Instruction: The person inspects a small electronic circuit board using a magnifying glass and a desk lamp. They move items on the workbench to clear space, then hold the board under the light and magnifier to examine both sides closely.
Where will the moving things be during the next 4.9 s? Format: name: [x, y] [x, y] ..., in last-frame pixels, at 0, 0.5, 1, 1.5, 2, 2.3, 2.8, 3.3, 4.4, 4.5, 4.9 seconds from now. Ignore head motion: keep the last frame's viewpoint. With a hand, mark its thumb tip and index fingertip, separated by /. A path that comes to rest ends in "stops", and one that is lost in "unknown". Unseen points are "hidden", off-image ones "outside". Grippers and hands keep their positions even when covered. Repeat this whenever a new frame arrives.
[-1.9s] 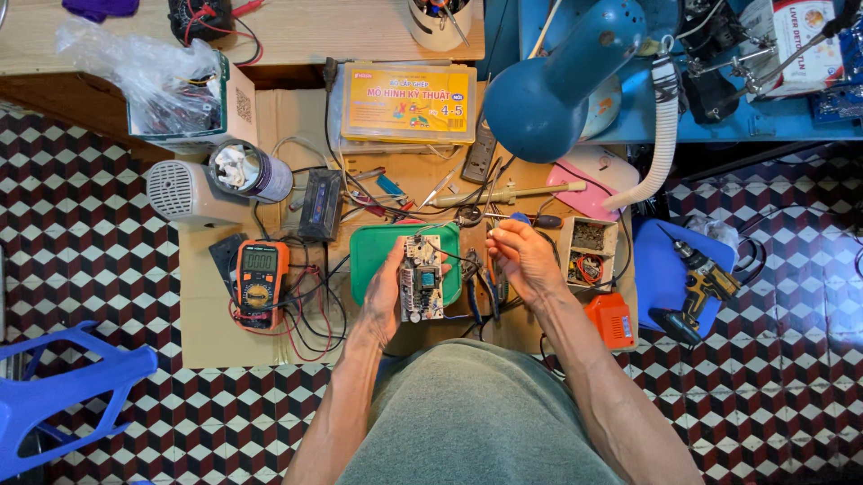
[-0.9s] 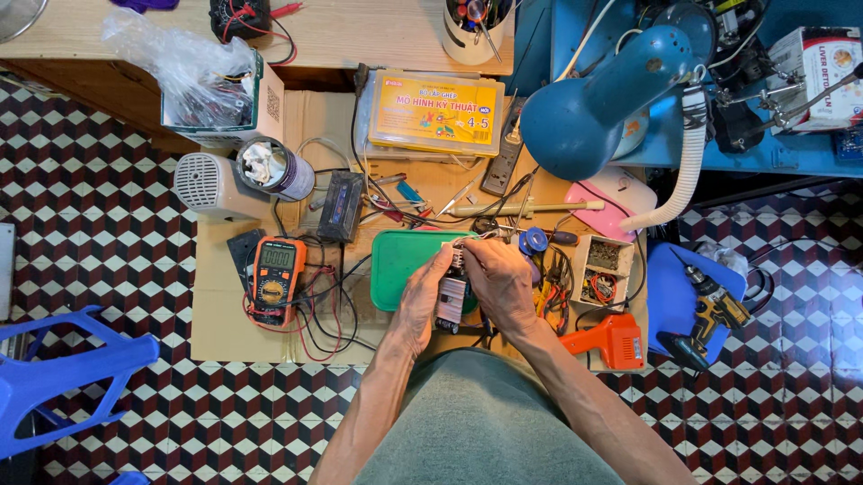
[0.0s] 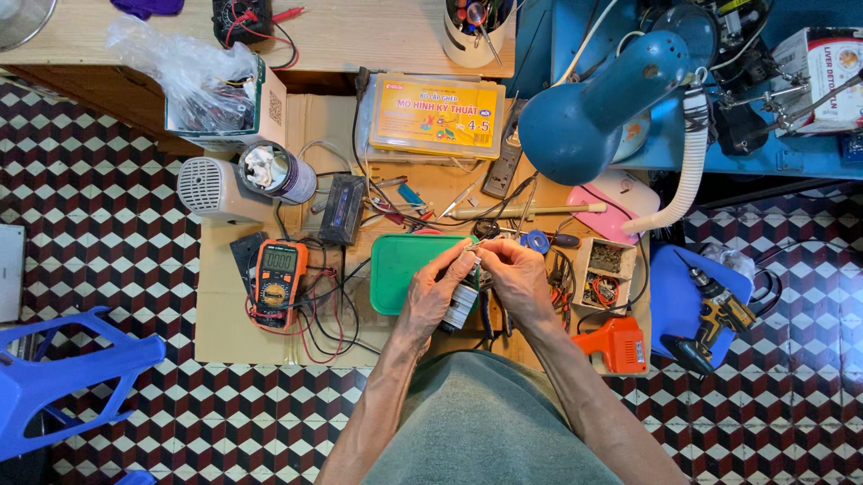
small circuit board: [462, 292] [461, 294] [476, 288] [427, 284] [444, 289] [445, 289] [459, 303] [451, 296] [422, 259] [420, 262] [422, 275]
thin wire lead with connector: hidden hidden hidden hidden hidden hidden [496, 245] [498, 256] [476, 258] [475, 263] [476, 275]
left hand: [469, 256]/[471, 243] [473, 258]/[473, 249] [476, 251]/[473, 238] [424, 246]/[437, 244] [428, 250]/[449, 257] [431, 253]/[441, 252] [455, 266]/[462, 260] [460, 289]/[455, 261] [435, 270]/[443, 247] [442, 280]/[445, 256] [456, 300]/[448, 277]
right hand: [481, 250]/[473, 250] [485, 254]/[480, 255] [488, 248]/[482, 249] [520, 233]/[514, 239] [576, 197]/[567, 196] [559, 221]/[557, 216] [518, 230]/[505, 225] [523, 245]/[512, 233] [496, 253]/[491, 243] [495, 257]/[491, 247] [493, 261]/[488, 257]

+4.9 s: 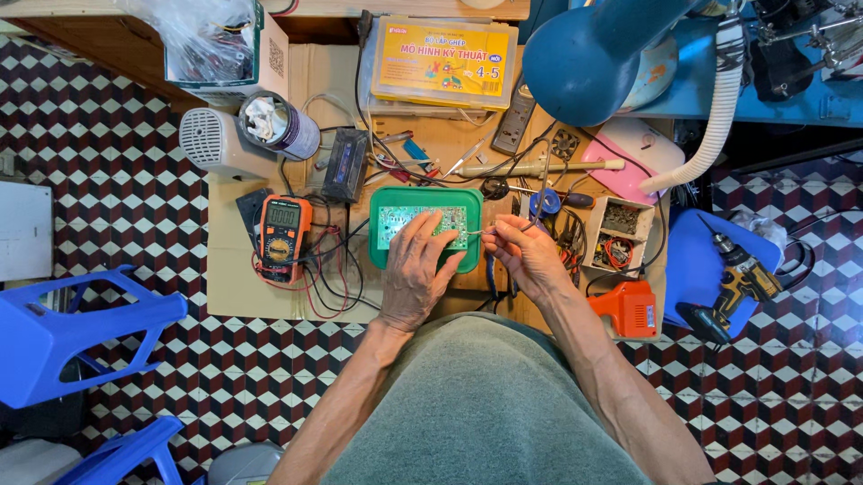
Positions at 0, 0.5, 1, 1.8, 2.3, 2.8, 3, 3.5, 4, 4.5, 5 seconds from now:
small circuit board: [422, 228] [422, 224] [432, 232] [432, 232] [432, 232] [421, 198] [486, 185] [538, 164] [534, 160] [542, 163] [544, 175]
thin wire lead with connector: [483, 233] [486, 244] [497, 266] [509, 254] [509, 254] hidden hidden hidden hidden hidden hidden
left hand: [461, 258]/[453, 233] [448, 256]/[450, 236] [449, 304]/[462, 300] [522, 304]/[535, 316] [441, 258]/[439, 245] [427, 206]/[412, 188] [473, 201]/[452, 179] [514, 180]/[506, 155] [517, 184]/[502, 160] [483, 170]/[484, 160] [503, 178]/[506, 161]
right hand: [502, 220]/[497, 216] [502, 237]/[493, 242] [515, 281]/[503, 295] [589, 389]/[576, 399] [536, 314]/[551, 286] [441, 232]/[457, 171] [485, 224]/[517, 171] [515, 211]/[551, 155] [520, 206]/[545, 159] [574, 177]/[538, 174] [579, 186]/[534, 189]

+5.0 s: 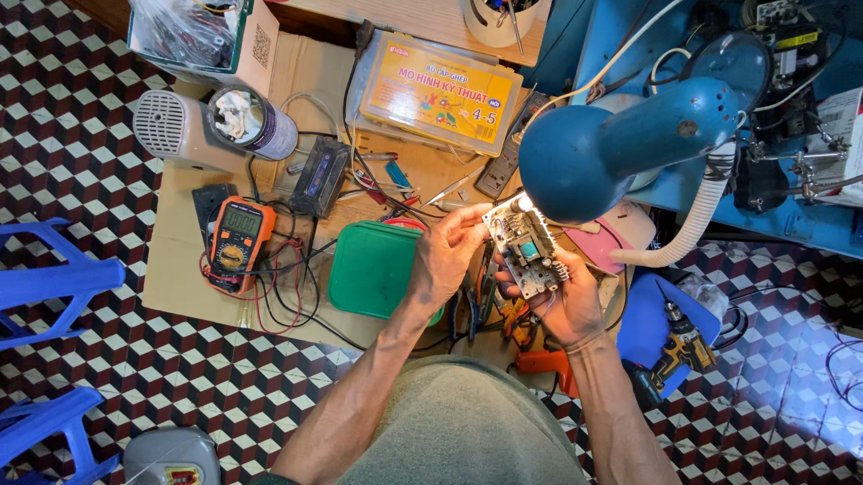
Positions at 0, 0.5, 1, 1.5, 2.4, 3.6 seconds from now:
left hand: [484, 227]/[490, 209] [486, 222]/[484, 218] [486, 226]/[483, 225] [488, 232]/[482, 229] [479, 240]/[469, 217] [476, 240]/[466, 225]

